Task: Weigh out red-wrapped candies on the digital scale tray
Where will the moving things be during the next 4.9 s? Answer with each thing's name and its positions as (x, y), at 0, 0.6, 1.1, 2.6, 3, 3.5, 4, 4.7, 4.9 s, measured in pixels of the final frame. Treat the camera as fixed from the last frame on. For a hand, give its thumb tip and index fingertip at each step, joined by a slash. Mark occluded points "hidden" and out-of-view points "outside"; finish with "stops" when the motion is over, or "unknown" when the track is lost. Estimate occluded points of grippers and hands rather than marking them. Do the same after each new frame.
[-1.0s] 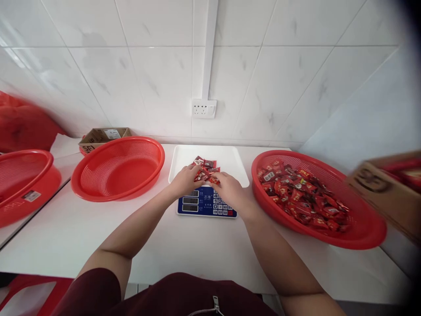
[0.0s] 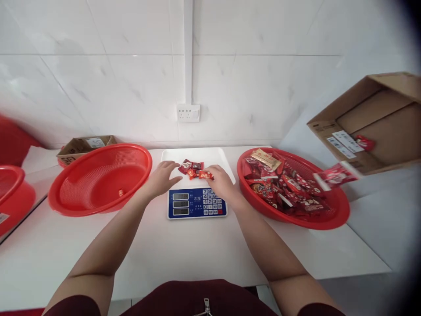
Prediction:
long gold packet with red characters: (265, 159) (265, 159) (265, 159) (265, 159) (265, 159) (265, 159) (265, 156) (249, 169) (229, 177)
small dark red candy: hidden hidden hidden (199, 166) (199, 166) (197, 160) (106, 186) stops
small dark red and white candy: hidden hidden (191, 168) (127, 174) stops
small orange-red candy: hidden hidden (200, 173) (183, 185) (162, 182) (136, 180) stops
left hand: (180, 176)/(180, 166) (193, 175)/(196, 174) (189, 172)/(194, 165) (180, 185)/(184, 180) (156, 171)/(153, 163) (188, 163)/(193, 160) unknown
right hand: (208, 178)/(201, 171) (204, 176)/(197, 172) (206, 173)/(199, 170) (184, 192)/(181, 182) (204, 196)/(198, 187) (258, 201)/(248, 193) (269, 168)/(266, 158) (257, 167)/(248, 166) (243, 179)/(235, 180)

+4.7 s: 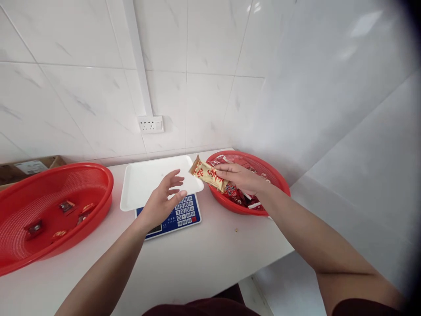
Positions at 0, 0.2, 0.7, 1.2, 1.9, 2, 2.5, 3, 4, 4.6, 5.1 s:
long gold packet with red characters: (209, 175) (190, 186) (180, 188) (190, 190) (191, 191) (191, 189) (190, 199) (187, 211) (187, 199) (188, 194) (188, 193)
left hand: (185, 191)/(181, 172) (184, 186)/(184, 180) (173, 198)/(178, 192) (183, 205)/(186, 201) (189, 223)/(190, 207) (189, 222)/(190, 206) (192, 212)/(197, 208) (188, 204)/(200, 208) (173, 207)/(197, 213) (192, 222)/(195, 215) (193, 226)/(194, 214)
right hand: (215, 172)/(208, 172) (203, 186)/(197, 188) (203, 182)/(195, 173) (202, 172)/(196, 165) (192, 161)/(189, 153) (192, 159)/(190, 153) (189, 171)/(189, 165) (189, 176)/(188, 172) (190, 163)/(194, 158) stops

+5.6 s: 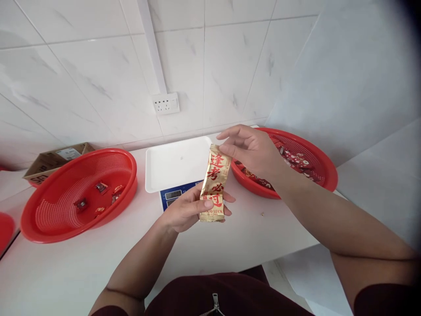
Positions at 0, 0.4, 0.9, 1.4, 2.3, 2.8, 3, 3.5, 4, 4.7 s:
long gold packet with red characters: (214, 183) (209, 178) (182, 164) (177, 167) stops
left hand: (214, 202)/(225, 189) (203, 187)/(215, 187) (192, 175)/(188, 160) (210, 196)/(211, 179) (216, 219)/(221, 213) (217, 216)/(222, 212) (233, 213)/(241, 198) (248, 199)/(257, 181) (245, 196)/(257, 182) (246, 195)/(260, 184)
right hand: (218, 148)/(217, 143) (219, 148)/(216, 142) (278, 175)/(271, 155) (287, 161)/(284, 150) (279, 182)/(280, 159) (273, 176)/(278, 159) (281, 171)/(280, 157) (278, 141)/(277, 127) (290, 188)/(281, 178) (270, 172)/(270, 163)

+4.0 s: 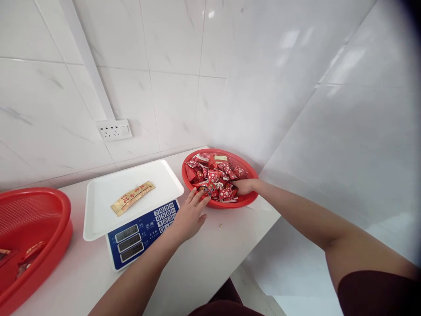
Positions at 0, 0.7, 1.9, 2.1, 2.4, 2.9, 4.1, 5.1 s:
dark red snack packet: hidden hidden hidden hidden hidden hidden (158, 190) (168, 220)
small bright red candy: hidden hidden hidden hidden hidden (188, 173) (138, 200) (142, 201)
small bright red candy: hidden hidden hidden hidden hidden (193, 171) (146, 191) (155, 194)
left hand: (203, 213)/(210, 198) (203, 213)/(213, 199) (202, 210)/(212, 198) (202, 210)/(212, 198) (202, 211)/(212, 198) (188, 180)/(186, 171) (142, 206)/(139, 190) (168, 209)/(168, 203)
right hand: (236, 197)/(229, 190) (221, 186)/(220, 178) (207, 159)/(204, 155) (212, 168)/(207, 163) (212, 177)/(208, 169) (187, 178)/(181, 167) (148, 195)/(148, 179) (167, 204)/(167, 188)

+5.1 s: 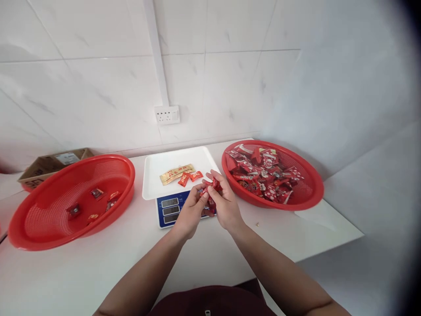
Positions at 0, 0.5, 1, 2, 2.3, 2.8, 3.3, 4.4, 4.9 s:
large red packet with white and blue print: hidden hidden hidden (249, 152) (234, 163) (202, 200) (203, 199) (187, 158) (187, 158)
dark red snack packet: (208, 200) (216, 200) (195, 206) (191, 220) (197, 213) hidden hidden (201, 227) (200, 245)
left hand: (210, 191)/(209, 186) (220, 194)/(219, 190) (198, 199)/(191, 184) (193, 214)/(190, 199) (195, 210)/(195, 198) (191, 206)/(193, 211) (183, 207)/(188, 209) (206, 225)/(208, 223) (202, 247)/(199, 219)
right hand: (209, 186)/(210, 172) (220, 196)/(218, 184) (261, 179)/(256, 167) (248, 151)/(247, 146) (243, 155)/(240, 147) (203, 196)/(201, 197) (206, 192)/(213, 204) (198, 240)/(198, 238) (204, 248)/(205, 249)

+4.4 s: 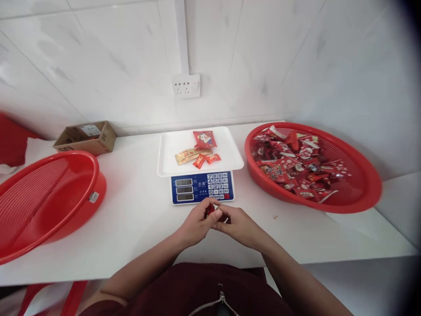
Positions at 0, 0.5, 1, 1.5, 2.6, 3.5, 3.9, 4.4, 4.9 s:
dark red snack packet: (214, 212) (211, 228) (220, 218) hidden hidden hidden hidden hidden hidden
left hand: (220, 211)/(221, 208) (213, 230)/(212, 203) (222, 226)/(222, 217) (220, 226)/(222, 217) (223, 234)/(225, 224) (221, 237)/(223, 228) (224, 237)/(225, 229) (224, 238)/(225, 229) (219, 241)/(224, 231)
right hand: (210, 224)/(210, 222) (215, 231)/(216, 232) (225, 217)/(229, 223) (317, 173)/(319, 157) (315, 191)/(308, 186) (310, 186)/(307, 184) (325, 147)/(318, 144) (314, 140)/(312, 139) (227, 133)/(228, 130)

